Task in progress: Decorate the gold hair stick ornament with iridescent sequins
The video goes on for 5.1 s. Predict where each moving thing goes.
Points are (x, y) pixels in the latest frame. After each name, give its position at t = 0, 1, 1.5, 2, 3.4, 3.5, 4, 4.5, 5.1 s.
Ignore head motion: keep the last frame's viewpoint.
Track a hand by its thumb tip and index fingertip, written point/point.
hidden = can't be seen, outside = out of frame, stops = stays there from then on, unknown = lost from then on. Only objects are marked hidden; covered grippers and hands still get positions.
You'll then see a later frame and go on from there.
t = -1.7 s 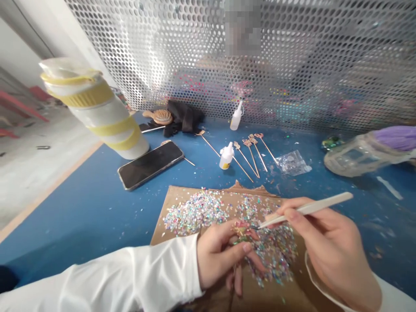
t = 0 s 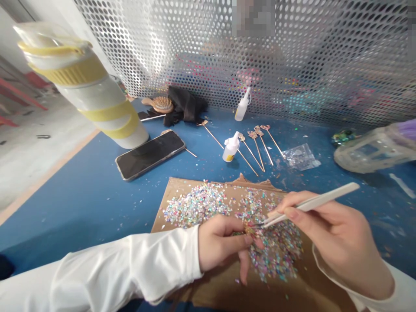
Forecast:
gold hair stick with ornament: (250, 229) (248, 226) (248, 226) (247, 226) (248, 227) (247, 225) (242, 231) (236, 227) (242, 216)
long silver tweezers: (306, 205) (323, 232) (326, 233) (326, 237) (332, 237) (337, 235) (401, 232) (410, 255) (328, 205)
left hand: (258, 236)/(269, 249) (259, 231)/(268, 246) (258, 231)/(267, 244) (259, 231)/(267, 243) (259, 231)/(266, 243) (258, 230)/(265, 242) (249, 215)/(263, 242) (245, 210)/(255, 230) (255, 223)/(256, 228)
right hand: (289, 206)/(281, 217) (290, 226)/(281, 228) (294, 227)/(285, 230) (297, 229)/(286, 231) (302, 228)/(289, 230) (308, 225)/(297, 226) (350, 222)/(330, 224) (369, 242)/(348, 242) (308, 202)/(302, 204)

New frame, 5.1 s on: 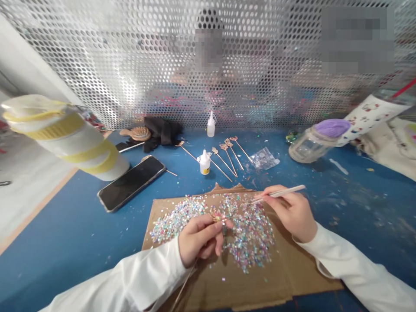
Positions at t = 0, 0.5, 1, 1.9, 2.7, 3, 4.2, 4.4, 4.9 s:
long silver tweezers: (278, 194) (274, 198) (274, 198) (271, 191) (269, 190) (270, 190) (276, 193) (276, 194) (277, 198)

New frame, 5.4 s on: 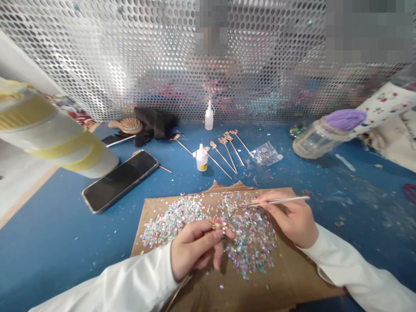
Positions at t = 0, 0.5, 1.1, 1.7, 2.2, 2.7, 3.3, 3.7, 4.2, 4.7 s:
long silver tweezers: (276, 202) (279, 200) (276, 202) (284, 193) (276, 199) (279, 201) (281, 200) (274, 196) stops
right hand: (264, 202)/(258, 203) (267, 200)/(261, 202) (264, 202)/(260, 204) (269, 194)/(263, 197) (265, 200)/(257, 201) (266, 201)/(259, 204) (267, 200)/(260, 202) (262, 196)/(255, 198) stops

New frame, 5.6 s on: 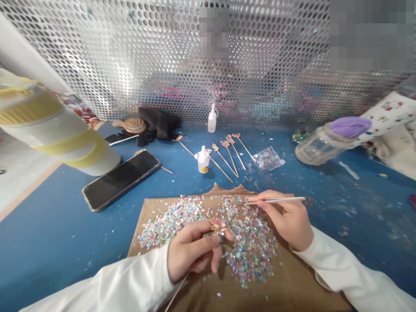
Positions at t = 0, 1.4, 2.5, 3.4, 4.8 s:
long silver tweezers: (274, 201) (270, 198) (269, 197) (274, 200) (278, 223)
right hand: (261, 200)/(253, 202) (259, 197)/(250, 200) (259, 196)/(252, 201) (261, 203)/(256, 206) (260, 223)/(251, 226)

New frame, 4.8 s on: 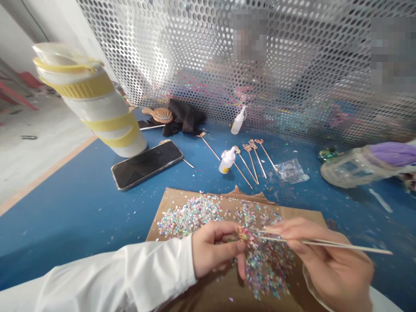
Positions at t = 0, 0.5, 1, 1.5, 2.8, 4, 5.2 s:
gold hair stick with ornament: (244, 235) (245, 237) (245, 237) (245, 237) (245, 237) (238, 230) (244, 264)
long silver tweezers: (315, 243) (322, 264) (325, 265) (323, 266) (323, 270) (367, 303) outside
left hand: (251, 242)/(256, 247) (252, 245)/(263, 245) (254, 246)/(263, 248) (253, 246)/(263, 248) (253, 245)/(262, 248) (248, 238)/(252, 236) (254, 279)/(268, 274)
right hand: (290, 238)/(283, 239) (295, 253)/(287, 256) (298, 253)/(291, 257) (295, 253)/(287, 256) (296, 254)/(284, 257) (305, 271)/(301, 273) outside

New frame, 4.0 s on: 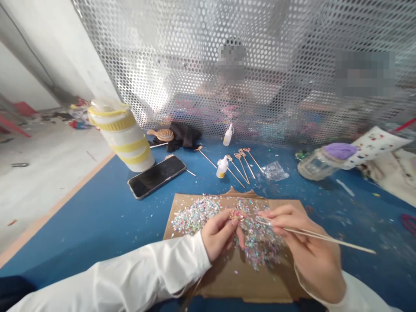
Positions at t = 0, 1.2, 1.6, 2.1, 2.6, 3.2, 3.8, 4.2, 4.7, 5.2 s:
gold hair stick with ornament: (235, 216) (242, 238) (242, 239) (242, 239) (242, 238) (241, 238) (241, 238) (242, 239) (242, 242) (242, 243)
long silver tweezers: (306, 233) (304, 285) (303, 285) (304, 286) (304, 289) (301, 284) (308, 295) (309, 293) (312, 282) (311, 285)
left hand: (242, 218)/(246, 220) (249, 244)/(260, 244) (249, 245)/(262, 245) (250, 244)/(261, 249) (249, 243)/(259, 247) (250, 242)/(255, 251) (251, 244)/(257, 249) (248, 245)/(259, 245) (248, 246)/(260, 249) (248, 247)/(258, 256)
right hand: (278, 228)/(272, 226) (274, 266)/(272, 263) (272, 266)/(269, 264) (274, 266)/(271, 264) (274, 265)/(268, 266) (270, 262)/(265, 264) (277, 267)/(274, 270) (281, 268)/(274, 271) (279, 265)/(274, 268) (282, 269)/(274, 271)

